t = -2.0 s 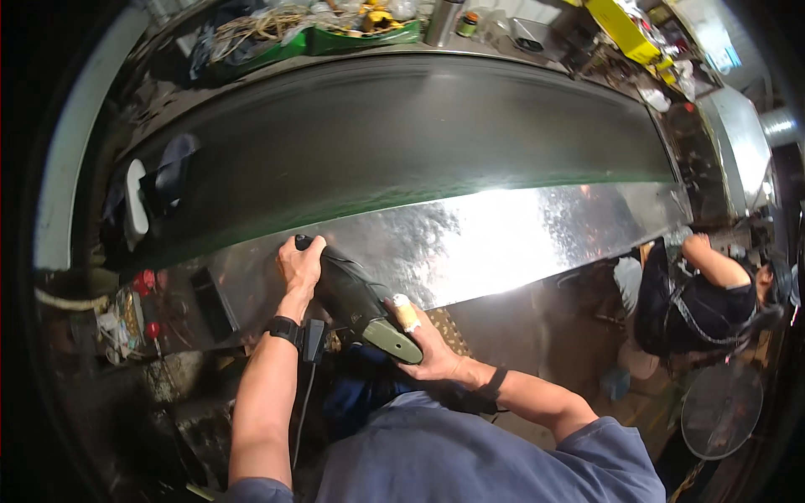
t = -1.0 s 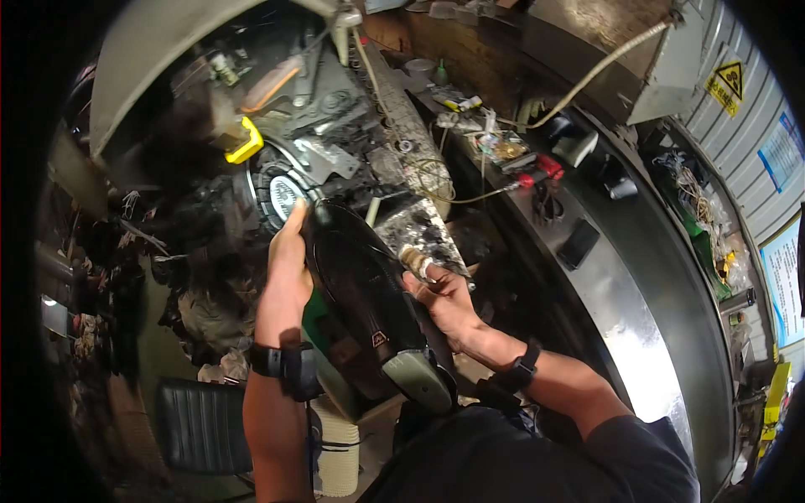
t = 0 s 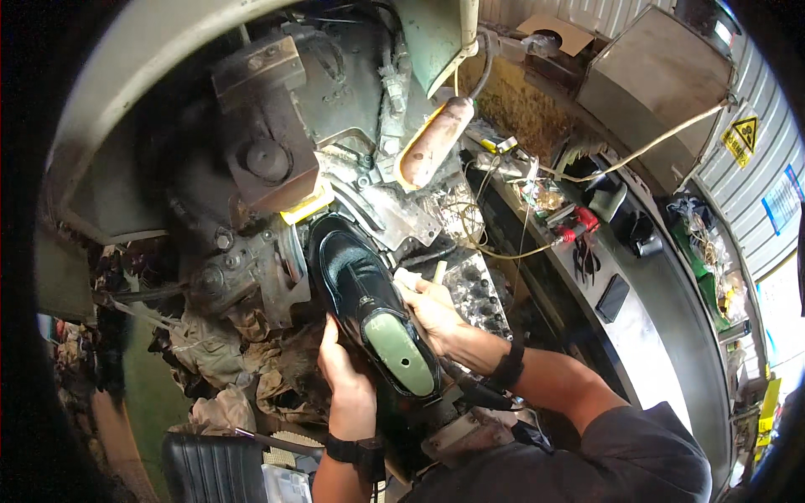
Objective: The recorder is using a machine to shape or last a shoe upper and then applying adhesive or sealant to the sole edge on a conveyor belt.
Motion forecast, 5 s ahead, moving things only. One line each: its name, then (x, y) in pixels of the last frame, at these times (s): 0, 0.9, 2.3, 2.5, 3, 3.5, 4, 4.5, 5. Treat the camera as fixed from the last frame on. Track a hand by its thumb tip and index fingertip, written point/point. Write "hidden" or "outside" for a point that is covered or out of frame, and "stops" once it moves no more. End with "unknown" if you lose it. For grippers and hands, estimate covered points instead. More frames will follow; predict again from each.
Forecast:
black leather shoe on green last: (367, 302) (369, 309) (375, 300) (370, 302) (376, 299) (359, 284) (370, 292) (378, 298) (373, 299)
left hand: (328, 311)/(349, 301) (330, 314)/(351, 301) (322, 352)/(319, 340) (327, 312)/(348, 294) (345, 323)/(364, 301) (404, 323)/(363, 305) (431, 329)/(362, 319) (413, 334)/(346, 314) (414, 339)/(347, 318)
right hand: (394, 283)/(391, 282) (394, 281)/(387, 273) (413, 290)/(401, 292) (409, 289)/(400, 272) (406, 278)/(381, 299) (432, 285)/(434, 267) (457, 326)/(471, 322) (449, 332)/(453, 326) (454, 328)/(449, 317)

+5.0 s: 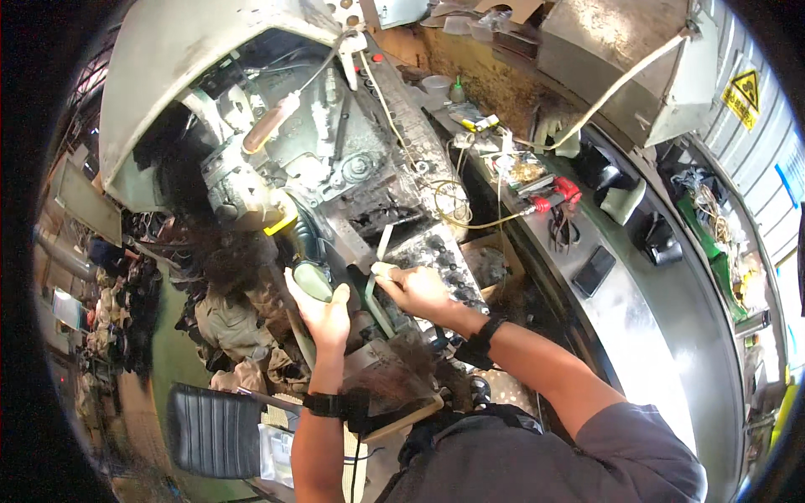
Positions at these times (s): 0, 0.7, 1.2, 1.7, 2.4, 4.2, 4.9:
black leather shoe on green last: (309, 251) (327, 229) hidden hidden hidden (735, 441) (735, 441)
black leather shoe upper: (659, 239) (659, 239) (659, 239) (659, 239) (659, 239) (659, 239) (674, 275)
left hand: (343, 288)/(290, 266) (339, 245)/(326, 225) (530, 315)/(530, 289) (652, 342)/(658, 317) (665, 342)/(673, 308) (487, 357)/(478, 346) (498, 334)/(495, 318)
right hand: (381, 282)/(382, 273) (589, 431)/(581, 437) outside (621, 427)/(632, 417) (644, 400)/(639, 403) (693, 395)/(691, 399) (679, 294)/(683, 313)

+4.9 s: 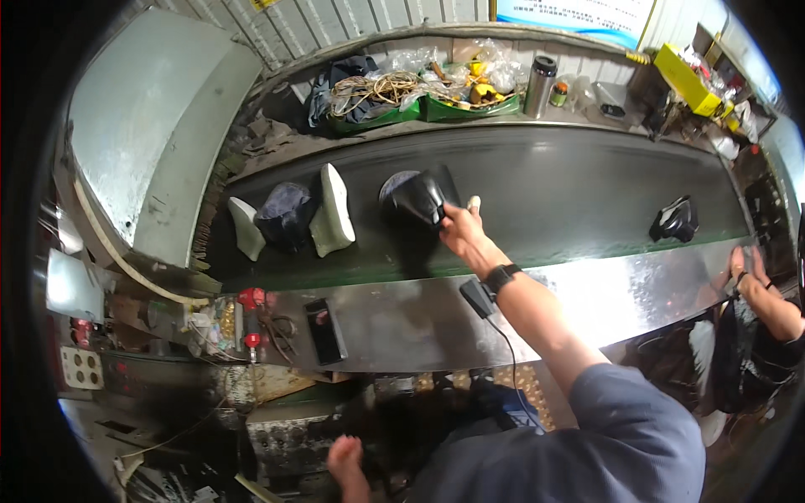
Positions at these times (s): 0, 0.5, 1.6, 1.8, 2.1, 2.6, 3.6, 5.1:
black leather shoe upper: (418, 201) (544, 335) (565, 332) (561, 333) (488, 358) (483, 342) (455, 363) outside
green shoe last: (332, 211) (346, 205) (478, 328) (475, 331) (448, 284) (497, 378) (482, 406) outside
left hand: (358, 444)/(345, 436) (364, 238)/(326, 223) (502, 390)/(514, 384) (501, 369)/(497, 368) (448, 287)/(455, 294) (434, 275)/(430, 280) (401, 307)/(396, 310) outside
right hand: (444, 206)/(476, 198) (576, 376)/(588, 355) (616, 352)/(602, 346) (619, 352)/(603, 342) (519, 420)/(521, 403) (495, 407)/(526, 352) (495, 414)/(500, 355) outside

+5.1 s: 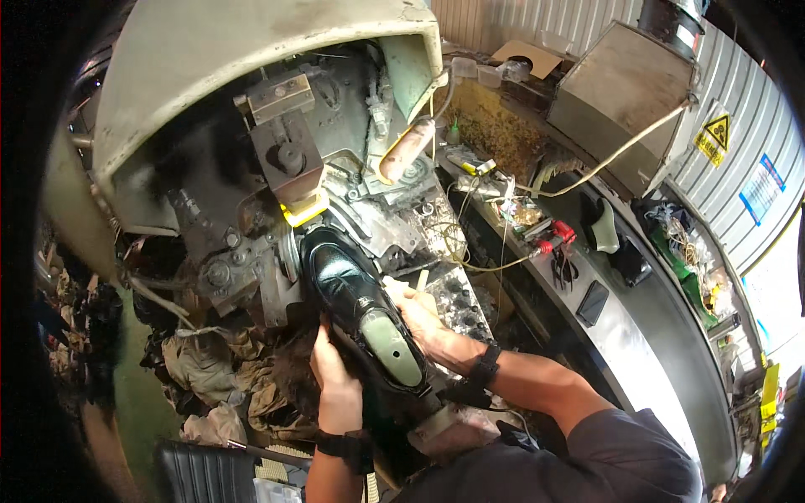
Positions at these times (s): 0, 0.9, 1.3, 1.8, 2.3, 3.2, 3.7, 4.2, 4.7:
green shoe last: (387, 345) (390, 361) (396, 350) (396, 350) (396, 350) hidden hidden hidden hidden
black leather shoe upper: (630, 262) (630, 262) (630, 262) (630, 262) (630, 262) (630, 262) (630, 262) (640, 323) (643, 377)
left hand: (322, 315)/(343, 304) (328, 335)/(338, 322) (298, 343)/(299, 334) (295, 417)/(296, 422) (315, 403)/(322, 402) (584, 407)/(569, 411) (616, 327)/(611, 310) (660, 325)/(656, 320) (633, 275)/(627, 266)
right hand: (384, 292)/(379, 287) (381, 285)/(377, 289) (417, 286)/(415, 288) (604, 376)/(601, 380) (588, 422)/(588, 417) (618, 433)/(622, 427) (613, 425)/(636, 404) (652, 407)/(648, 414) (659, 405)/(645, 411)

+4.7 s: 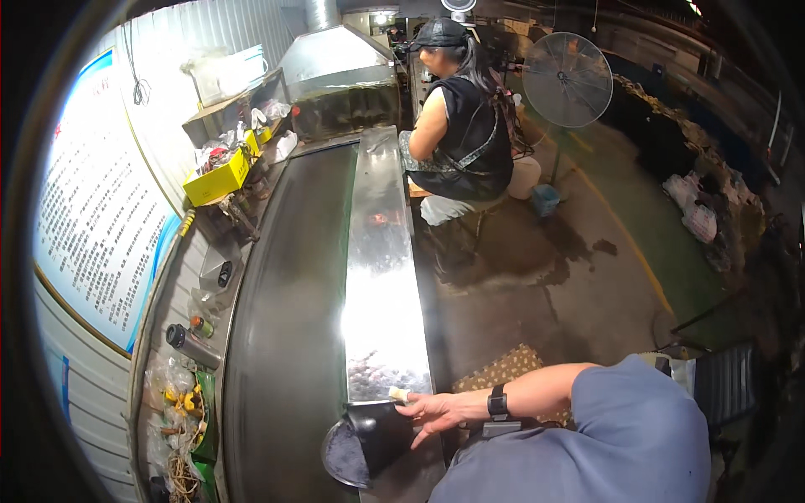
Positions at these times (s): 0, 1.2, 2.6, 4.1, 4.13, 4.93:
black leather shoe upper: (369, 443) (392, 373) (408, 451) outside outside hidden
green shoe last: hidden (394, 445) (446, 439) outside outside hidden
left hand: outside (450, 429)/(442, 420) (365, 450)/(359, 468) unknown
right hand: (397, 413)/(394, 404) (430, 330)/(419, 336) (472, 434)/(436, 427) outside outside unknown

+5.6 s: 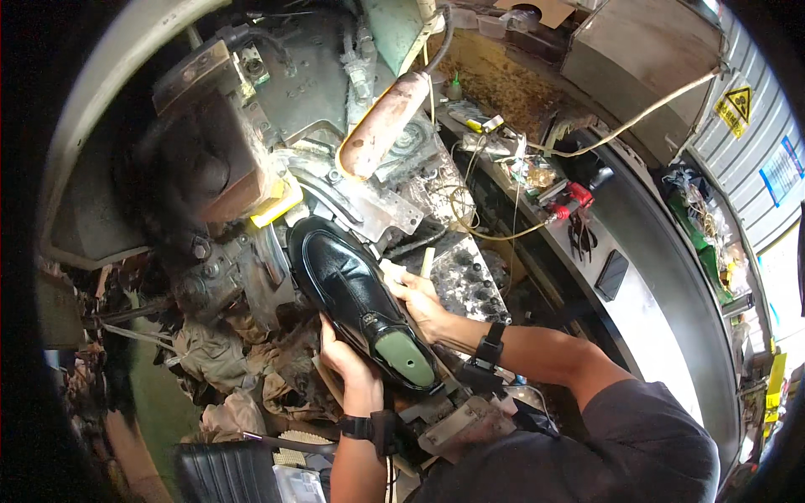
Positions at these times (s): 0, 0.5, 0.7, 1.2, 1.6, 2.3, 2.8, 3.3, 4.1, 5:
black leather shoe upper: hidden hidden hidden hidden hidden (393, 396) (323, 482) (477, 421) (675, 459) hidden
green shoe last: hidden hidden hidden hidden hidden hidden hidden (484, 457) (670, 472) hidden
left hand: (322, 313)/(341, 294) (314, 316)/(333, 301) (299, 345)/(309, 337) (368, 430)/(368, 424) (347, 421)/(347, 417) (400, 396)/(387, 378) (247, 497)/(243, 467) (302, 362)/(331, 334) (587, 358)/(580, 353) (528, 416)/(525, 397)
right hand: (384, 277)/(377, 271) (381, 276)/(373, 273) (419, 274)/(420, 269) (471, 293)/(486, 279) (515, 280)/(531, 271) (527, 279)/(535, 269) (492, 381)/(489, 327) outside/(595, 433) (674, 477)/(664, 482) (568, 332)/(555, 324)

